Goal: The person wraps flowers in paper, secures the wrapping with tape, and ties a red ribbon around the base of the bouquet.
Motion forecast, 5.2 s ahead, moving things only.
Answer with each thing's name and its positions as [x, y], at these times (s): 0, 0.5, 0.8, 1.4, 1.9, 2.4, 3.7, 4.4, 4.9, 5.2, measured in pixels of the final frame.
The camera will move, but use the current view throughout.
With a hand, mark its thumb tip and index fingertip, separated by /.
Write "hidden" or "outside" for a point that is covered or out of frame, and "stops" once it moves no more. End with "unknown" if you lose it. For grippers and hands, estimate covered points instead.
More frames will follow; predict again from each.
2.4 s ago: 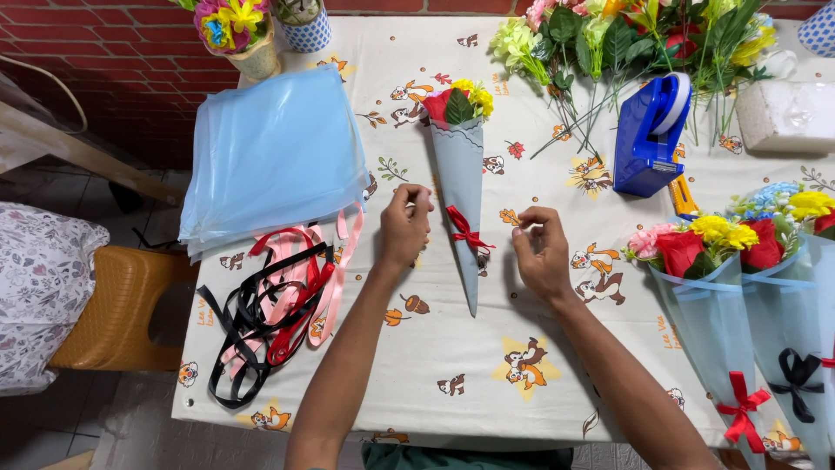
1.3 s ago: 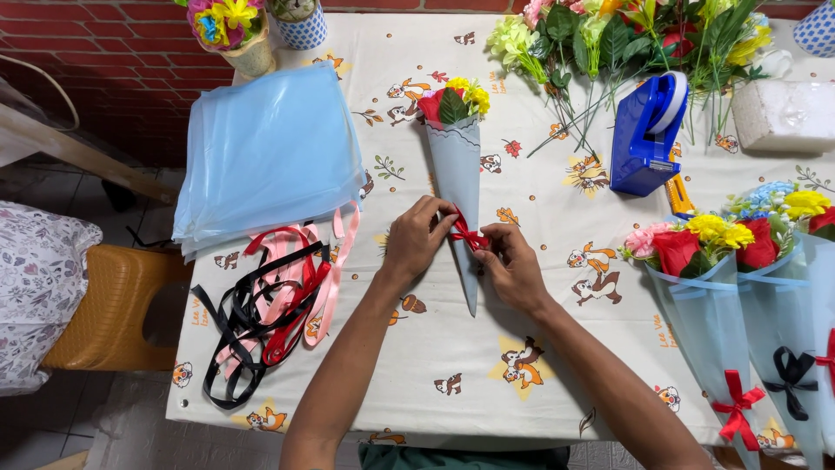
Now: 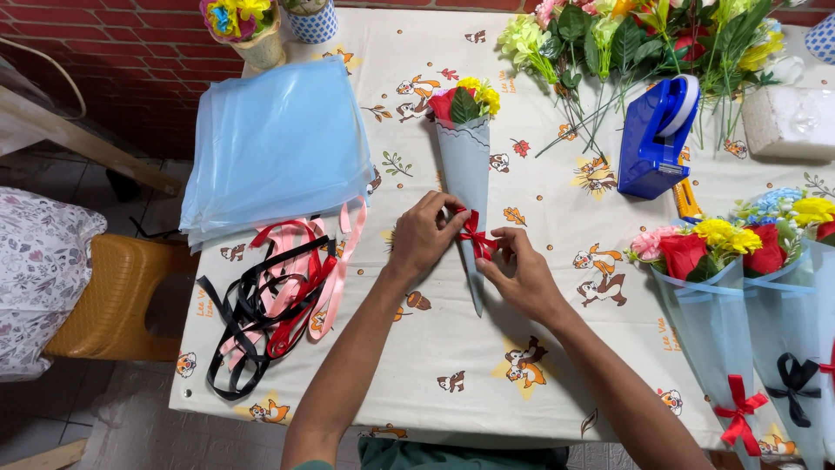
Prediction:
bouquet in grey paper cone with red bow: [465, 176] [467, 177] [467, 176] [474, 170] [473, 175] [468, 173] [468, 176] [468, 166] [486, 151] [489, 153]
left hand: [467, 213]/[460, 209] [463, 205]/[453, 194] [459, 198]/[437, 187] [482, 225]/[466, 202] [497, 233]/[481, 215] [494, 236]/[474, 225] [483, 206]/[485, 208] [475, 148]/[464, 107] [506, 135]/[487, 88] [515, 151]/[496, 96]
right hand: [480, 263]/[495, 238] [483, 274]/[492, 254] [476, 275]/[493, 247] [479, 274]/[506, 239] [481, 280]/[489, 274] [479, 283]/[486, 277] [472, 284]/[467, 280] [515, 306]/[519, 295] [526, 304]/[529, 308] [522, 303]/[526, 312]

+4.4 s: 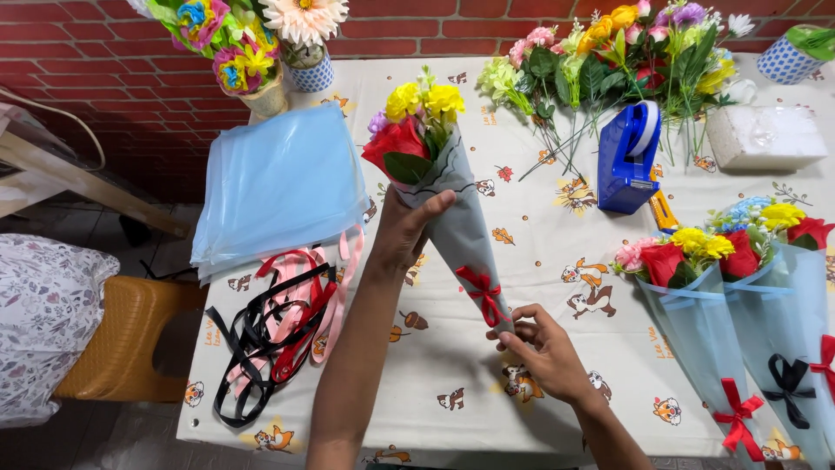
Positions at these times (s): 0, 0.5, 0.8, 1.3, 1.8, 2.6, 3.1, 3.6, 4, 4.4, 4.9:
bouquet in grey paper cone with red bow: [449, 209] [463, 195] [465, 196] [458, 195] [462, 196] [463, 197] [465, 204] [494, 202] [587, 265] [691, 297] outside
left hand: [450, 195]/[441, 159] [473, 185]/[456, 145] [481, 199]/[463, 152] [461, 186]/[435, 143] [477, 186]/[457, 153] [479, 195]/[456, 146] [474, 204]/[454, 151] [501, 196]/[475, 152] [620, 266]/[583, 200] [561, 239]/[561, 201] [489, 194]/[495, 191]
right hand: [503, 336]/[507, 325] [515, 333]/[519, 338] [511, 334]/[516, 342] [516, 341]/[532, 329] [512, 330]/[509, 317] [509, 346]/[507, 347] [510, 351]/[520, 358] [555, 382]/[521, 317] [592, 316]/[583, 263] [697, 324]/[677, 289] outside

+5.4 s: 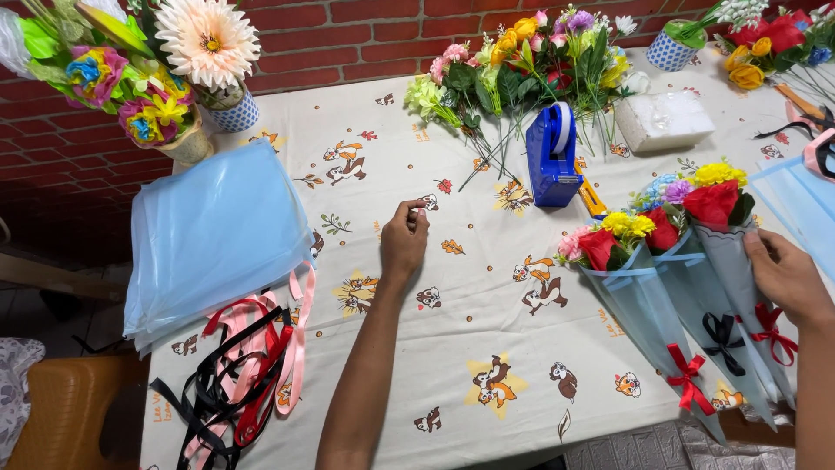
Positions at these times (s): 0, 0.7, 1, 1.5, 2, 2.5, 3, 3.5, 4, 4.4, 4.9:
translucent blue-edged wrapping sheet: [218, 235] [218, 235] [218, 235] [218, 235] [218, 235] [218, 235] [218, 235] [218, 235] [213, 231] [213, 218] [345, 154]
left hand: [421, 212]/[427, 207] [414, 205]/[426, 209] [414, 206]/[422, 227] [416, 208]/[420, 219] [416, 208]/[419, 219] [417, 209]/[420, 213] [418, 211]/[419, 213] [402, 213]/[398, 211] [301, 242]/[290, 238] [236, 195]/[234, 191] [326, 180]/[332, 174]
right hand: [749, 234]/[751, 233] [682, 208]/[675, 219] [459, 212]/[457, 210] [426, 202]/[423, 210] [426, 203]/[422, 210] [429, 202]/[424, 209] [428, 202]/[423, 208] [427, 204]/[424, 210] [426, 206]/[423, 211] [430, 204]/[424, 209] [413, 203]/[399, 205]

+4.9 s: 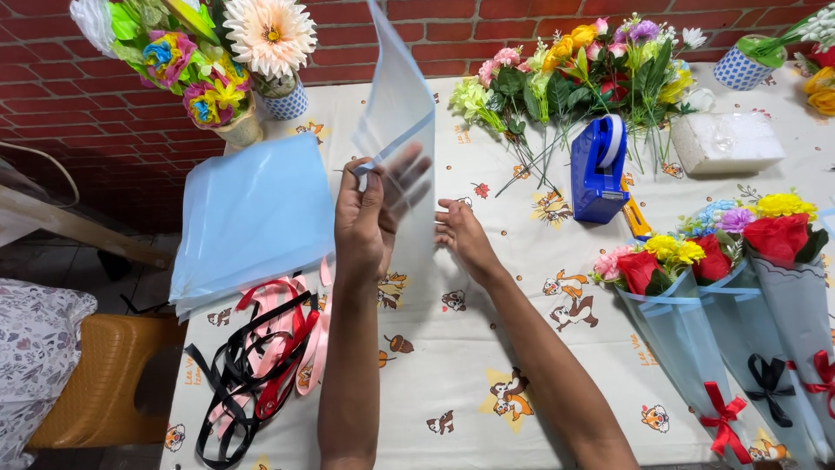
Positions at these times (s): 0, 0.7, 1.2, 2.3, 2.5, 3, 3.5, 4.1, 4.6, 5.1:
translucent blue-edged wrapping sheet: [395, 150] [433, 171] [439, 195] stops
left hand: [375, 174]/[382, 168] [319, 179]/[316, 176] [461, 215]/[458, 199] [481, 262]/[473, 225] [483, 264]/[474, 227] [466, 255]/[456, 215] [455, 233]/[436, 206] [448, 237]/[417, 205] [449, 229]/[421, 198] [444, 232]/[427, 204]
right hand: [454, 205]/[439, 205] [514, 183]/[546, 176] [509, 208]/[541, 183] [511, 210]/[516, 206] [514, 211]/[519, 204] [483, 221]/[481, 209] [479, 231]/[493, 210] [481, 233]/[494, 213] [480, 229]/[485, 212] [481, 230]/[488, 207]

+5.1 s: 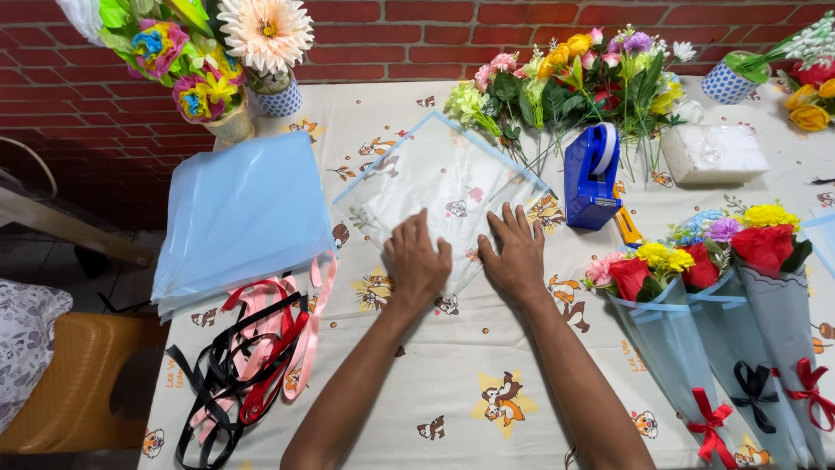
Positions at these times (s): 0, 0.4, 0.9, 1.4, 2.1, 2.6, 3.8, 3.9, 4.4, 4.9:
bunch of red rose and orange flowers: hidden hidden hidden hidden hidden [570, 78] [570, 78] [572, 75] [566, 79] [559, 93]
left hand: [443, 239]/[425, 210] [409, 209]/[395, 185] [465, 252]/[451, 221] [467, 266]/[452, 227] [445, 264]/[452, 242] [459, 265]/[446, 233] [466, 270]/[449, 231] unknown
right hand: [479, 237]/[487, 214] [480, 238]/[489, 216] [479, 236]/[489, 213] [485, 228]/[498, 208] [500, 225]/[503, 215] [536, 153]/[551, 151] [547, 144]/[564, 121] [551, 138]/[548, 134] [569, 138]/[574, 121] [573, 138]/[574, 134]

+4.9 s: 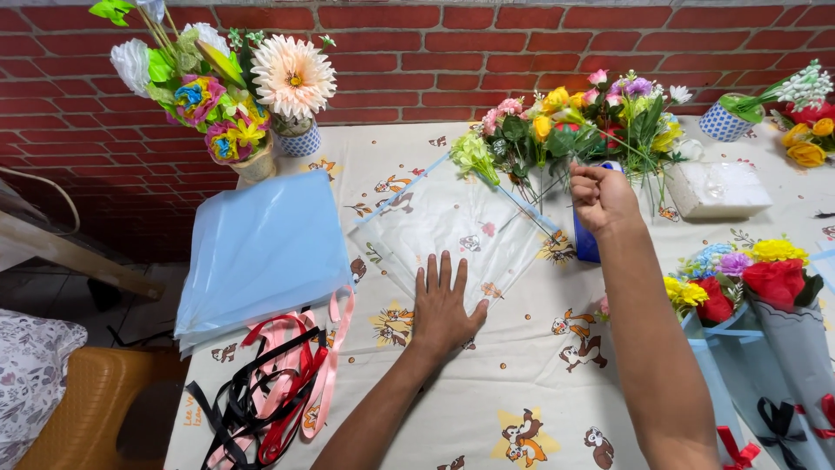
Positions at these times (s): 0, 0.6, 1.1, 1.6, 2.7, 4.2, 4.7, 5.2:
bunch of red rose and orange flowers: [564, 131] [596, 116] [675, 75] [547, 105] [436, 189] [451, 179] [475, 181] [464, 176]
left hand: [486, 302]/[464, 263] [488, 304]/[458, 268] [447, 269]/[448, 256] [442, 213]/[445, 213] [456, 216]/[464, 215] [450, 216]/[449, 222] [461, 217]/[463, 217] [447, 211]/[448, 212]
right hand: [579, 172]/[579, 168] [625, 155]/[618, 151] [669, 148]/[663, 143] [530, 212]/[530, 202] [459, 287]/[460, 279] [462, 229]/[467, 217] [449, 238]/[455, 233] [440, 234]/[449, 226]

